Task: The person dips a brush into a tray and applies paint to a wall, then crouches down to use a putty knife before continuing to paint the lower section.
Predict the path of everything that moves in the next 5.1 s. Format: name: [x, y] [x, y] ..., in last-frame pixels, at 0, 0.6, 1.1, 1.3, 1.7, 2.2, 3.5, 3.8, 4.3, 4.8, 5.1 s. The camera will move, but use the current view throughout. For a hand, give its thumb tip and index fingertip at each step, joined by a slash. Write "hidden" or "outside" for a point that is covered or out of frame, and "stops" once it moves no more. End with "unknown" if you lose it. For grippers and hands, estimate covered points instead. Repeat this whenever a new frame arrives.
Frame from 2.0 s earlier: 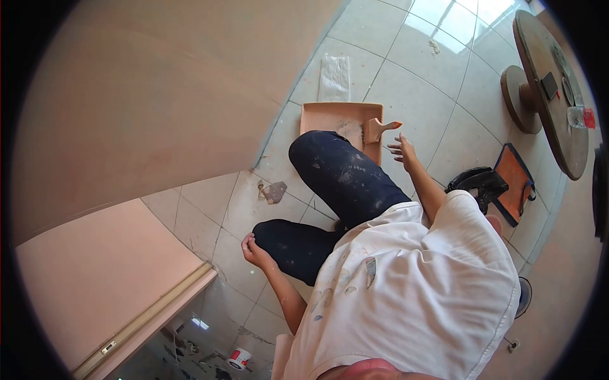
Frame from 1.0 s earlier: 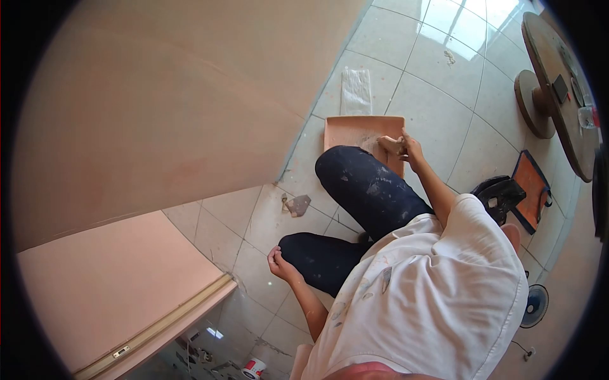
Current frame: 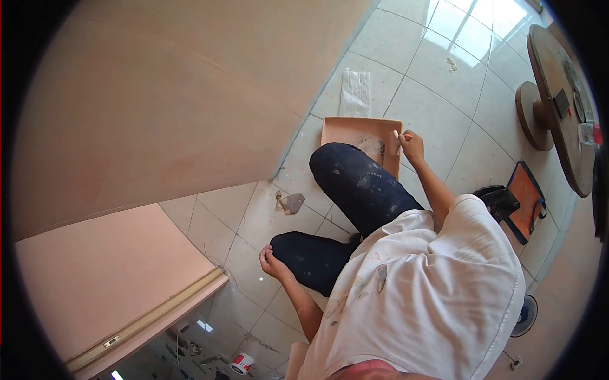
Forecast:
wide paintbrush with orange-tipped handle: [398, 140] [414, 137] [405, 149] [402, 151] [301, 48] hidden [42, 122] hidden hidden hidden hidden
left hand: [268, 251]/[268, 246] [265, 239]/[267, 234] [270, 235]/[272, 232] [268, 236]/[269, 232] [266, 231]/[268, 227] [266, 229]/[268, 225] [266, 241]/[266, 237] stops
right hand: [398, 135]/[402, 138] [424, 125]/[422, 135] [401, 141]/[406, 148] [396, 143]/[403, 151] [323, 42]/[316, 42] unknown

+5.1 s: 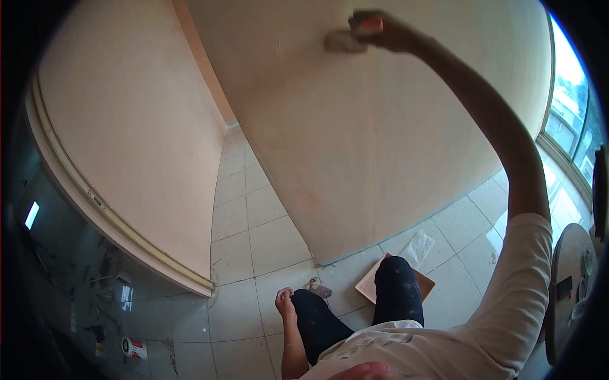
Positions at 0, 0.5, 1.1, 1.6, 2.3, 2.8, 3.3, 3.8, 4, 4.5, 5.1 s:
wide paintbrush with orange-tipped handle: [354, 37] [371, 77] outside [341, 37] outside [315, 106] [316, 162] [257, 59] [279, 145] [219, 73] [237, 104]
right hand: [355, 31]/[356, 24] [366, 71]/[374, 75] outside [338, 42]/[347, 40] [298, 9]/[297, 1] [317, 106]/[319, 99] [326, 158]/[316, 155] [269, 75]/[262, 70] [284, 155]/[274, 148] [234, 88]/[224, 81] [247, 116]/[247, 102]

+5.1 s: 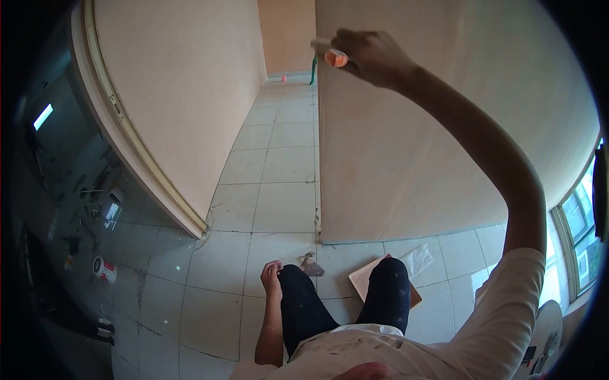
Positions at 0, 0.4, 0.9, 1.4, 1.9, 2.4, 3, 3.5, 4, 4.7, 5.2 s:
wide paintbrush with orange-tipped handle: [327, 51] [336, 150] [353, 79] [345, 177] [344, 213] [414, 276] [388, 299] [398, 286] [418, 286] [345, 200] [334, 181]
left hand: [275, 264]/[279, 263] [280, 263]/[283, 261] [279, 265]/[282, 262] [277, 264]/[281, 262] [280, 264]/[284, 262] [281, 270]/[284, 269] [291, 265]/[294, 266] [286, 268]/[289, 269] [293, 264]/[297, 263] [299, 262]/[301, 262] [278, 268]/[282, 267]
right hand: [335, 67]/[339, 54] [338, 158]/[329, 148] [356, 94]/[356, 82] [349, 181]/[342, 170] [347, 218]/[338, 210] [413, 274]/[414, 275] [391, 303]/[393, 299] [398, 290]/[398, 287] [423, 285]/[420, 286] [348, 210]/[340, 191] [341, 188]/[328, 175]

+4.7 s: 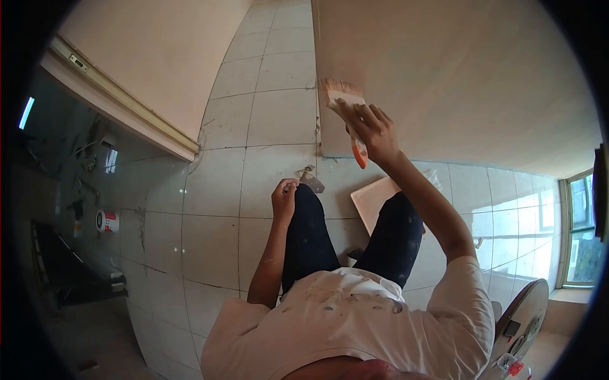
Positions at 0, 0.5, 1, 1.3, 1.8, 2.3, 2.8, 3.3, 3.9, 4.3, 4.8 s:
wide paintbrush with orange-tipped handle: [349, 112] [336, 88] [344, 129] [360, 84] [349, 133] [340, 147] [333, 145] [403, 200] [404, 238] [412, 236] [424, 174]
left hand: [293, 183]/[296, 182] [269, 191]/[274, 189] [273, 185]/[277, 183] [276, 186]/[280, 185] [272, 191]/[276, 191] [295, 138]/[296, 136] [294, 155]/[294, 152] [325, 177]/[322, 177] [332, 173]/[327, 172] [300, 162]/[297, 161] [311, 157]/[309, 158]
right hand: [352, 125]/[342, 101] [344, 97]/[327, 80] [348, 135]/[330, 121] [364, 95]/[349, 71] [352, 139]/[340, 122] [341, 155]/[332, 141] [334, 155]/[330, 139] [401, 199]/[403, 198] [405, 235]/[403, 241] [414, 229]/[409, 238] [428, 174]/[423, 176]

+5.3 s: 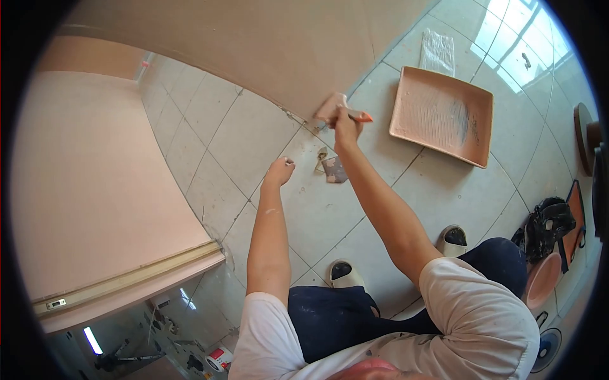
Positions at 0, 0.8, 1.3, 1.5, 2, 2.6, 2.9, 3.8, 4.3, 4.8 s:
wide paintbrush with orange-tipped handle: [340, 112] [342, 109] [347, 119] [332, 118] [341, 119] [338, 103] [352, 105] [473, 130] [480, 81] hidden
left hand: [294, 165]/[292, 163] [299, 162]/[299, 161] [305, 156]/[305, 154] [299, 159]/[298, 157] [299, 161]/[297, 159] [292, 165]/[290, 163] [300, 158]/[298, 155] [291, 164]/[290, 162] [290, 163]/[293, 162] [293, 159]/[293, 160]
right hand: [342, 104]/[342, 109] [342, 103]/[341, 106] [347, 114]/[345, 117] [331, 112]/[328, 118] [343, 113]/[339, 119] [339, 97]/[339, 105] [349, 103]/[357, 106] [470, 132]/[472, 142] [483, 72]/[477, 72] unknown

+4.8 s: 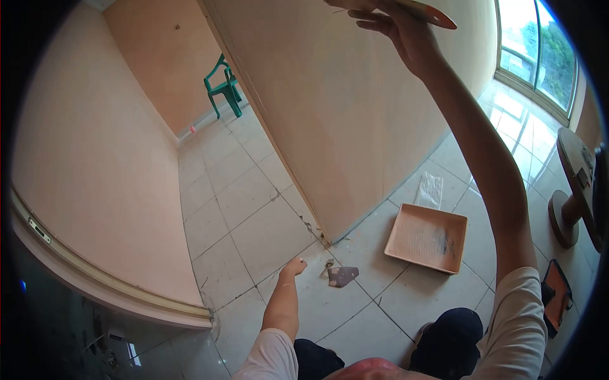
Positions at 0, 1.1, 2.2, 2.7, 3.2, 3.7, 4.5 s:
wide paintbrush with orange-tipped handle: [395, 5] [378, 7] outside outside [378, 31] [328, 18] [349, 94]
left hand: [304, 264]/[303, 265] [380, 229]/[375, 222] [381, 229]/[372, 215] [382, 224]/[372, 209] [382, 220]/[370, 206] [377, 220]/[364, 207] [370, 216]/[364, 201]
right hand: [376, 1]/outside outside outside/[340, 1] outside [377, 15]/[371, 24] [330, 11]/[327, 20] [354, 84]/[349, 92]

